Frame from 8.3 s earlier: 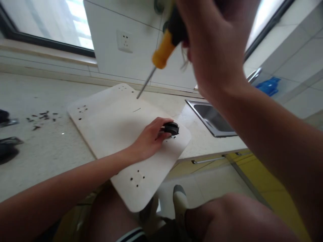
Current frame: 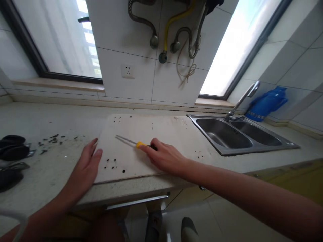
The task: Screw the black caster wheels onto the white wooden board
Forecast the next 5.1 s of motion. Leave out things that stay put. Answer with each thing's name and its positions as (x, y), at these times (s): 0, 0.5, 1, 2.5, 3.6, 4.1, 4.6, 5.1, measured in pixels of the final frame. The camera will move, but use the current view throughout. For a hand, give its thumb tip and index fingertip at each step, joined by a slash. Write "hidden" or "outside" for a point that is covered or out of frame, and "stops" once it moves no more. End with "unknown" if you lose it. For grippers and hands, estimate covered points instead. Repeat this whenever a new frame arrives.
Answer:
white wooden board: (153, 143) (146, 143) stops
yellow and black screwdriver: (141, 145) (175, 108) (116, 129) (191, 138) (129, 95) (136, 94) (149, 96) (160, 98)
left hand: (99, 147)/(97, 137) (98, 146)/(99, 138) (92, 141)/(105, 139) unknown
right hand: (149, 156)/(139, 148) (169, 112)/(172, 108) (99, 132)/(108, 132) (180, 131)/(186, 143) (120, 83)/(125, 101) (128, 93)/(134, 101) unknown

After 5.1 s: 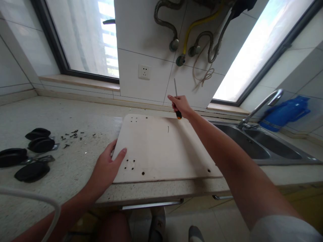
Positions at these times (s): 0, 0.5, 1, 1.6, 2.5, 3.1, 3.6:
yellow and black screwdriver: (177, 101) (151, 99) (189, 104) (204, 108) (202, 111) (189, 117) (177, 150)
right hand: (166, 96)/(169, 104) (142, 87)/(148, 102) (180, 97)/(179, 103) (194, 102)/(193, 107) (191, 106)/(197, 115) (179, 118)/(187, 123) (176, 150)/(182, 147)

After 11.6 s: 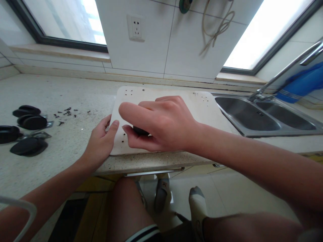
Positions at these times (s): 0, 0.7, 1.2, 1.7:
yellow and black screwdriver: (140, 130) (140, 132) (140, 131) (152, 101)
right hand: (128, 125)/(137, 123) (130, 124)/(137, 124) (128, 125)/(137, 123) (123, 93)/(151, 101)

